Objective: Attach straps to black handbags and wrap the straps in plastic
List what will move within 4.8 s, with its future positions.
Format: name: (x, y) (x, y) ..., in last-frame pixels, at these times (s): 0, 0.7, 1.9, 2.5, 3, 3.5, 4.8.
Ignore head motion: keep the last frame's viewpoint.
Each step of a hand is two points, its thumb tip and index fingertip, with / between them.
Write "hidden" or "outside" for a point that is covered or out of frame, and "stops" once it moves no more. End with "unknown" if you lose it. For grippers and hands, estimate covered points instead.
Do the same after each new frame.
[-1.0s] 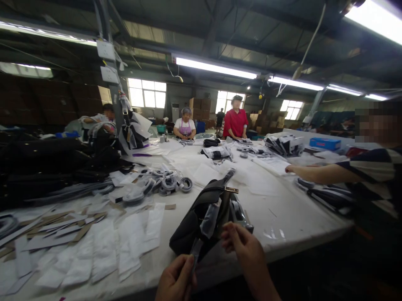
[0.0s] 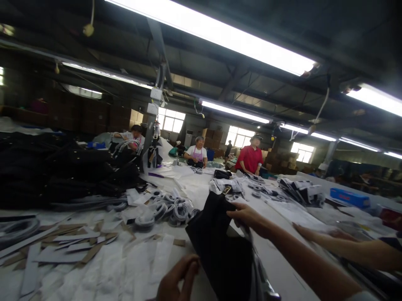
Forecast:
black handbag with wrapped strap: (219, 247) (204, 253) (222, 264) (225, 265) (222, 267) (226, 272) (227, 275)
translucent plastic sleeve: (160, 263) (160, 263) (160, 263) (156, 265) (145, 258) outside outside
left hand: (189, 254)/(193, 248) (182, 267)/(178, 264) outside (169, 235)/(166, 231) (157, 230)/(156, 228) outside outside
right hand: (225, 215)/(224, 213) (227, 218)/(218, 211) (197, 300)/outside outside outside outside outside

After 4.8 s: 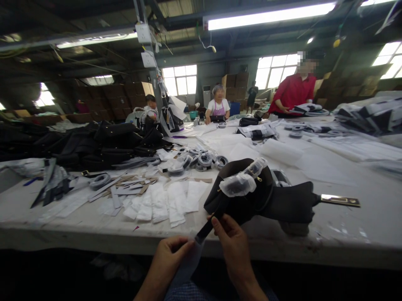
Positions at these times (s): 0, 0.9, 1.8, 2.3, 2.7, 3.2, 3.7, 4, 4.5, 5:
translucent plastic sleeve: (188, 263) (210, 224) (217, 207) (215, 216) (209, 221) (222, 215) (228, 218) (226, 217) (226, 215) (226, 220)
left hand: (196, 241)/(197, 246) (214, 197)/(216, 196) (213, 215)/(219, 207) (210, 235)/(220, 225) (212, 218)/(212, 218) (227, 218)/(221, 215) (233, 223)/(227, 220) (231, 223)/(225, 219) (230, 222)/(225, 219) (232, 225)/(228, 220)
right hand: (212, 217)/(210, 215) (216, 205)/(215, 215) (220, 197)/(219, 216) (217, 200)/(219, 220) (218, 200)/(218, 220) (287, 212)/(294, 215) (308, 202)/(303, 205) (305, 197)/(298, 202) (312, 226)/(304, 231) (236, 221)/(235, 236)

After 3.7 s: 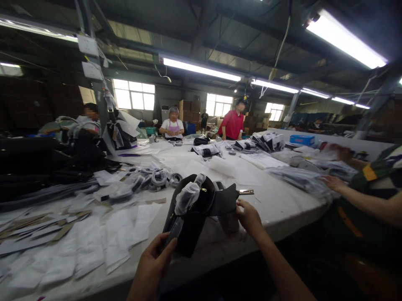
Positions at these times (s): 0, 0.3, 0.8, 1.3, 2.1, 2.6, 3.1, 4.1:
left hand: (179, 236)/(176, 236) (177, 237)/(174, 236) (177, 237)/(174, 237) (178, 239)/(177, 236) (170, 237)/(173, 251) (173, 239)/(175, 254) (170, 240)/(171, 259) (168, 202)/(175, 186)
right hand: (234, 203)/(233, 206) (232, 199)/(229, 204) (236, 220)/(234, 226) (180, 233)/(180, 249) (177, 237)/(175, 243) (173, 236)/(170, 240) (178, 229)/(166, 234) (216, 203)/(217, 208)

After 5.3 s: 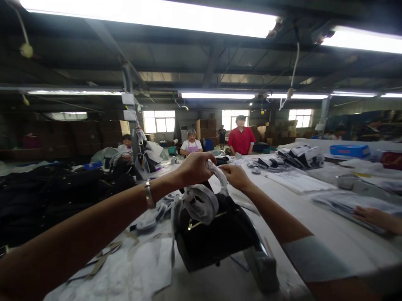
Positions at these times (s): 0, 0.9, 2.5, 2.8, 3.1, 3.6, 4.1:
black handbag with wrapped strap: (212, 226) (200, 252) hidden hidden hidden (193, 225) (193, 225)
brown and white hang tag with string: hidden hidden hidden hidden (119, 208) (172, 215) (223, 282)
left hand: (211, 174)/(217, 167) (187, 194)/(188, 186) (135, 216)/(134, 213) (131, 212)/(130, 210) (126, 197)/(125, 196) (159, 191)/(163, 182) (179, 212)/(181, 201)
right hand: (219, 170)/(220, 172) (199, 230)/(198, 233) unknown

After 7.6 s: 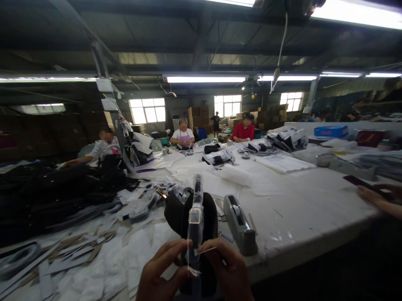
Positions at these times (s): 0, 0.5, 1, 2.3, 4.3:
black handbag with wrapped strap: (195, 230) (195, 230) (195, 230) (192, 236) (215, 118)
brown and white hang tag with string: (206, 250) (198, 253) (182, 282) hidden hidden
left hand: (192, 267)/(191, 246) (192, 268)/(202, 255) (178, 281)/(175, 273) (187, 267)/(181, 252) unknown
right hand: (207, 247)/(201, 255) (196, 264)/(185, 256) (206, 239)/(207, 237) (191, 234)/(196, 225) (203, 109)/(204, 111)

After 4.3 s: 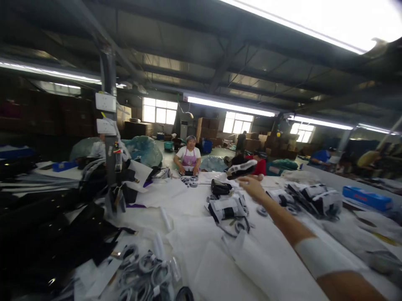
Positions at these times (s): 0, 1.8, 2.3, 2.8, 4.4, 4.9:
black handbag with wrapped strap: (242, 170) (238, 189) stops
black handbag with gold clasp: hidden (37, 235) outside outside outside outside

